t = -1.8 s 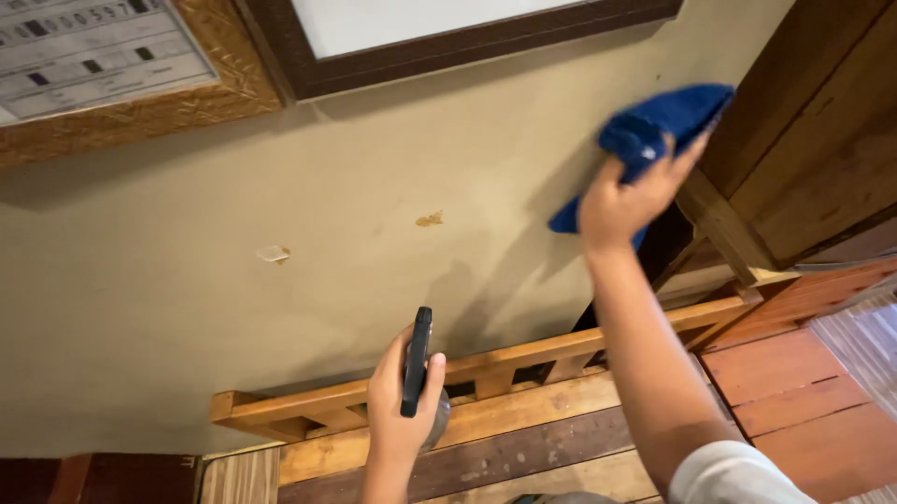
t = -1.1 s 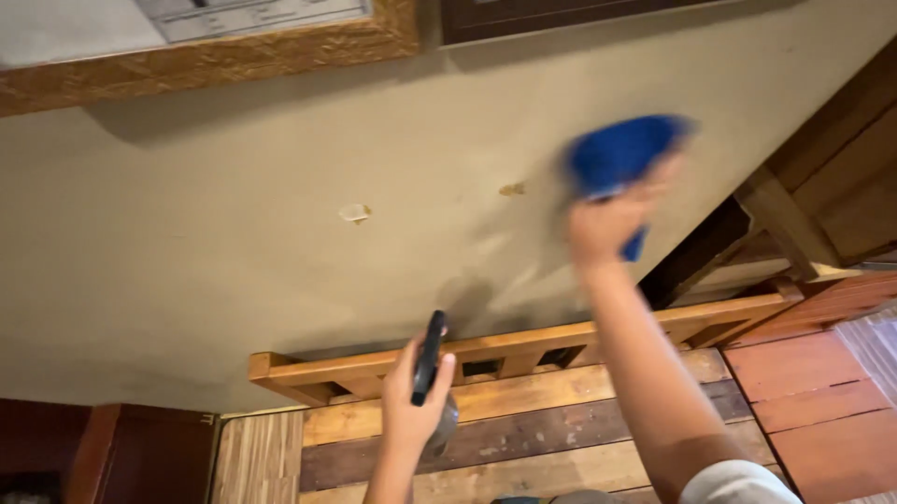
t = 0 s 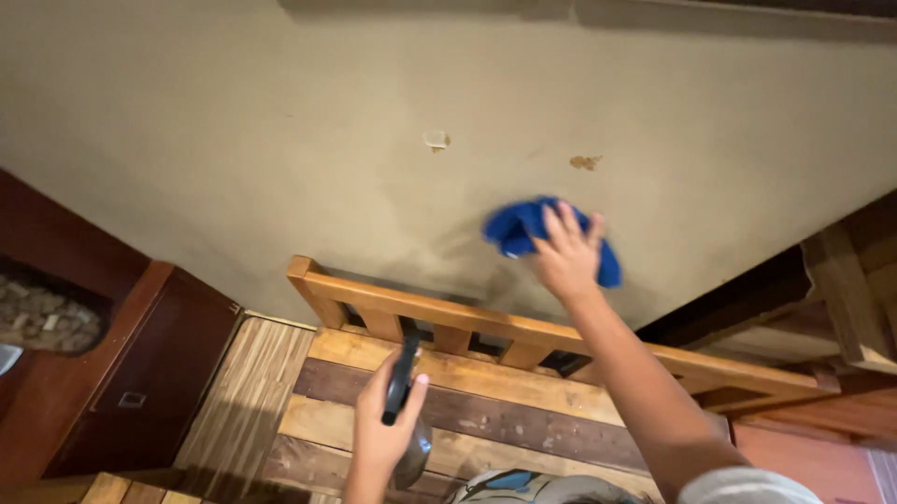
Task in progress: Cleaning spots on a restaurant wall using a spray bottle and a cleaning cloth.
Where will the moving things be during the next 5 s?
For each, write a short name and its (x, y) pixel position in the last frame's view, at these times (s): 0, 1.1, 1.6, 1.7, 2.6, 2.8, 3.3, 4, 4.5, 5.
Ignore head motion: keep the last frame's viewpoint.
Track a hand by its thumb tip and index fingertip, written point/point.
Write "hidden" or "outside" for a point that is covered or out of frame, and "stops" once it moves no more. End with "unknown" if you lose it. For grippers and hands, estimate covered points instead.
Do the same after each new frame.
blue cleaning cloth: (547, 235) (609, 176) (625, 169) (632, 157) (572, 215) (652, 138) (557, 238) (558, 242) (401, 180) (532, 156)
clear spray bottle with black trigger head: (404, 400) (396, 318) (403, 308) (402, 308) (427, 319) (438, 322) (392, 306) (318, 316) (263, 344) (244, 329)
left hand: (422, 376)/(411, 350) (419, 311)/(418, 279) (426, 303)/(425, 271) (425, 303)/(424, 271) (448, 313)/(453, 283) (462, 319)/(466, 286) (414, 288)/(413, 263) (330, 294)/(328, 278) (275, 325)/(273, 300) (259, 310)/(257, 286)
right hand: (541, 246)/(536, 235) (594, 204)/(611, 187) (603, 183)/(619, 165) (612, 172)/(632, 152) (559, 234)/(573, 226) (623, 171)/(648, 142) (549, 259)/(560, 254) (544, 247)/(557, 224) (386, 183)/(389, 164) (512, 168)/(543, 140)

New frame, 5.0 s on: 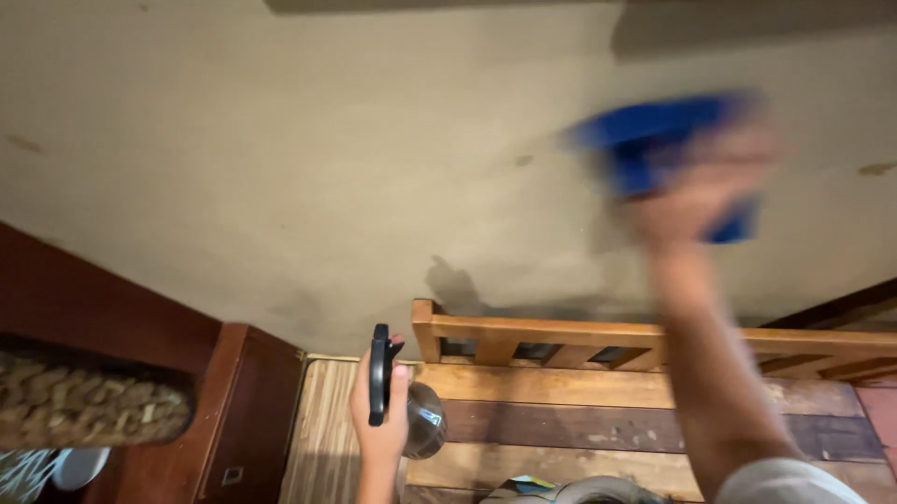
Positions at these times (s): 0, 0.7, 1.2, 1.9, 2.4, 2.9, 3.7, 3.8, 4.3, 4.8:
blue cleaning cloth: (673, 151) (466, 93) (678, 89) (462, 193) (496, 241) (636, 261) (467, 267) (521, 271) (620, 274) (442, 277)
clear spray bottle with black trigger head: (392, 391) (431, 387) (404, 380) (404, 381) (404, 383) (403, 381) (392, 378) (394, 377) (420, 370) (399, 376)
left hand: (403, 366)/(393, 340) (445, 369)/(432, 338) (418, 361)/(408, 330) (419, 364)/(409, 335) (420, 364)/(408, 335) (421, 362)/(412, 328) (410, 360)/(397, 327) (413, 358)/(402, 326) (437, 358)/(429, 323) (415, 357)/(399, 326)
right hand: (643, 168)/(690, 132) (439, 102)/(424, 89) (659, 100)/(664, 65) (430, 211)/(442, 189) (479, 255)/(482, 259) (599, 264)/(623, 247) (451, 283)/(447, 280) (505, 287)/(508, 288) (594, 278)/(608, 265) (419, 289)/(406, 278)

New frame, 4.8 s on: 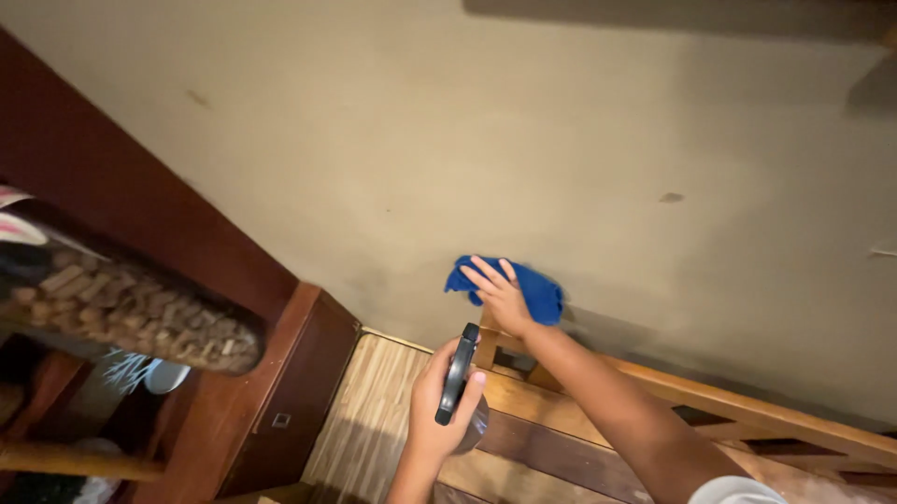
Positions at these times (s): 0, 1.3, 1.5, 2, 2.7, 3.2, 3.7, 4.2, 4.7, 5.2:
blue cleaning cloth: (505, 287) (686, 319) (685, 313) (682, 309) (679, 305) (663, 295) (659, 294) (662, 293) (652, 290) (673, 309)
clear spray bottle with black trigger head: (460, 388) (469, 430) (472, 446) (437, 455) (344, 445) (376, 465) (398, 489) (402, 499) (414, 476) (407, 468)
left hand: (479, 373)/(467, 337) (487, 425)/(475, 394) (490, 436)/(474, 403) (457, 442)/(445, 410) (360, 427)/(355, 395) (393, 444)/(383, 411) (418, 466)/(403, 434) (424, 475)/(407, 438) (437, 460)/(418, 418) (427, 452)/(414, 409)
right hand: (479, 295)/(468, 281) (677, 339)/(670, 328) (675, 334)/(666, 317) (679, 334)/(669, 308) (665, 317)/(686, 291) (650, 309)/(666, 281) (646, 307)/(664, 280) (645, 306)/(667, 276) (634, 300)/(659, 270) (653, 317)/(688, 287)

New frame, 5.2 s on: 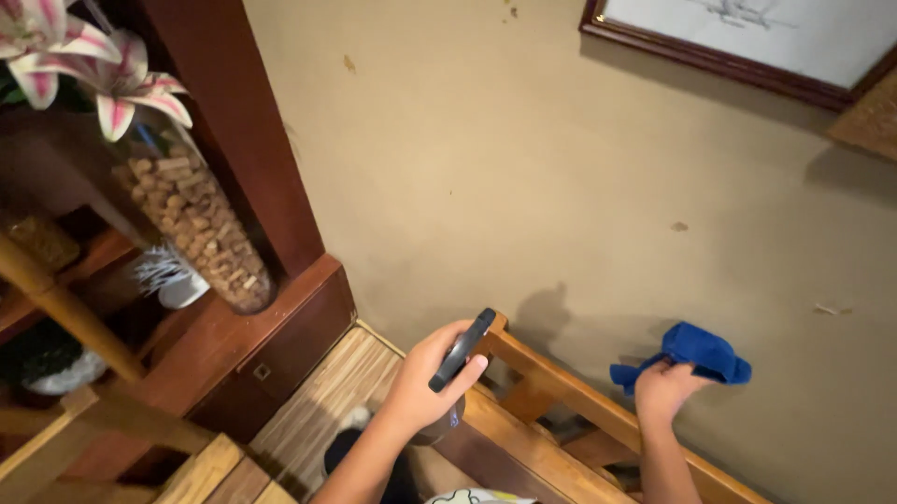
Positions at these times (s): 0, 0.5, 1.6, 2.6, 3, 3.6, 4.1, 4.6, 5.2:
blue cleaning cloth: (690, 356) (677, 333) (528, 177) (537, 174) (544, 178) (534, 214) (582, 279) (572, 275) (605, 254)
clear spray bottle with black trigger head: (457, 368) (369, 267) (310, 225) (295, 235) (295, 236) (321, 164) (321, 96) (344, 97) (289, 116)
left hand: (481, 358)/(476, 325) (389, 263)/(393, 241) (314, 237)/(327, 213) (308, 242)/(319, 219) (313, 239)/(327, 215) (334, 163)/(363, 140) (329, 88)/(364, 68) (356, 94)/(384, 61) (292, 109)/(326, 91)
right hand: (669, 358)/(709, 340) (658, 337)/(696, 327) (491, 171)/(523, 162) (506, 169)/(533, 151) (511, 172)/(536, 154) (478, 217)/(517, 221) (549, 271)/(579, 260) (545, 270)/(569, 259) (588, 239)/(627, 237)

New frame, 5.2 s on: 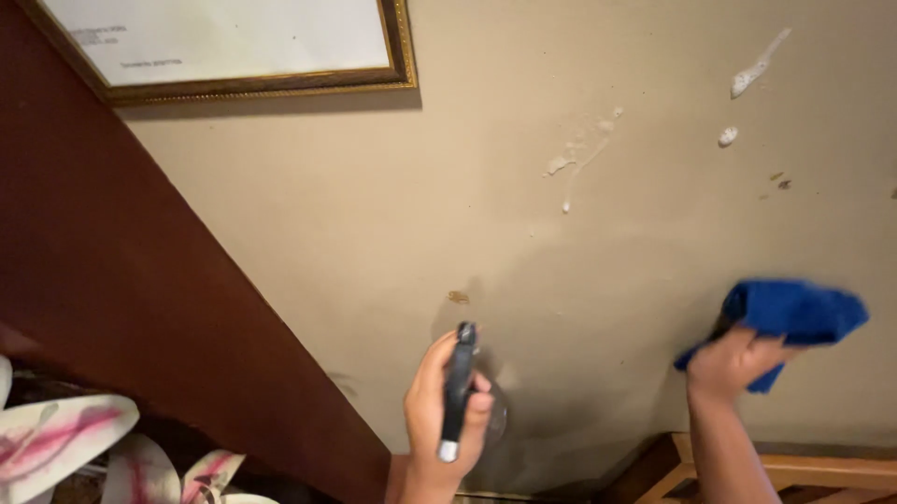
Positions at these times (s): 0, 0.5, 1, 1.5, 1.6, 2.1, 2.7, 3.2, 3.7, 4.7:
blue cleaning cloth: (778, 322) (441, 310) (660, 175) (638, 219) (680, 138) (625, 231) (642, 283) (765, 127) (646, 196) (599, 128)
clear spray bottle with black trigger head: (462, 395) (382, 433) (373, 416) (375, 415) (379, 415) (385, 412) (400, 409) (401, 413) (398, 420) (382, 422)
left hand: (488, 394)/(461, 332) (397, 431)/(389, 371) (387, 410)/(387, 361) (390, 416)/(393, 367) (392, 416)/(394, 367) (396, 418)/(396, 372) (412, 414)/(413, 365) (414, 421)/(416, 371) (415, 428)/(418, 375) (408, 425)/(404, 369)
right hand: (747, 315)/(786, 296) (421, 336)/(433, 323) (606, 213)/(635, 187) (597, 229)/(655, 206) (620, 164)/(656, 133) (587, 233)/(657, 207) (632, 283)/(657, 263) (708, 152)/(795, 118) (709, 77)/(792, 35) (521, 57)/(531, 7)

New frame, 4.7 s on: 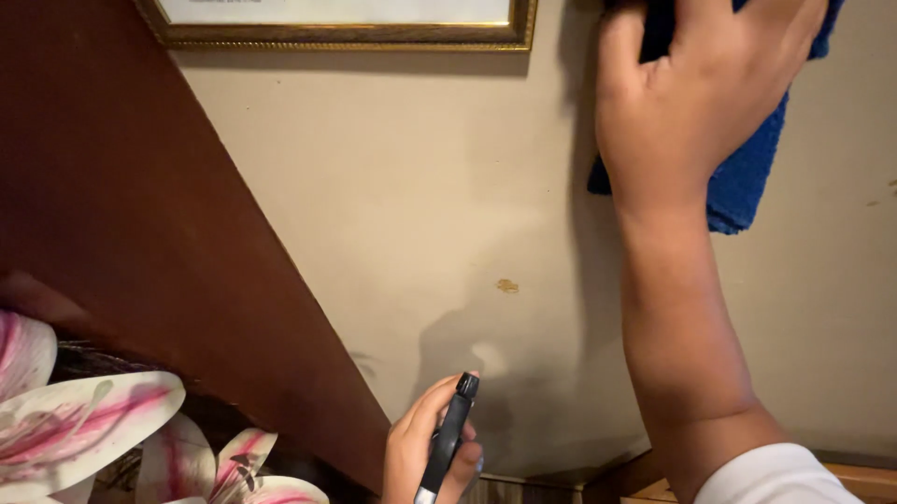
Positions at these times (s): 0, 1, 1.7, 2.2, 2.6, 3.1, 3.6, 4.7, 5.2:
blue cleaning cloth: (736, 126) (635, 77) (699, 113) (691, 116) (668, 104) (736, 101) (673, 87) (715, 66) (634, 200)
clear spray bottle with black trigger head: (448, 438) (453, 442) (455, 439) (459, 442) (463, 438) (470, 432) (472, 429) (462, 408) (465, 402)
left hand: (480, 443)/(465, 379) (478, 442)/(466, 381) (474, 446)/(472, 383) (484, 445)/(471, 384) (488, 442)/(475, 382) (492, 433)/(485, 378) (493, 430)/(487, 375) (490, 403)/(474, 358) (490, 399)/(475, 354)
right hand: (641, 42)/outside (620, 125)/(594, 95) (585, 76)/(592, 45) (585, 89)/(551, 61) (555, 107)/(526, 91) (598, 34)/(597, 35) (568, 93)/(524, 70) (660, 119)/(636, 101) (585, 215)/(584, 207)

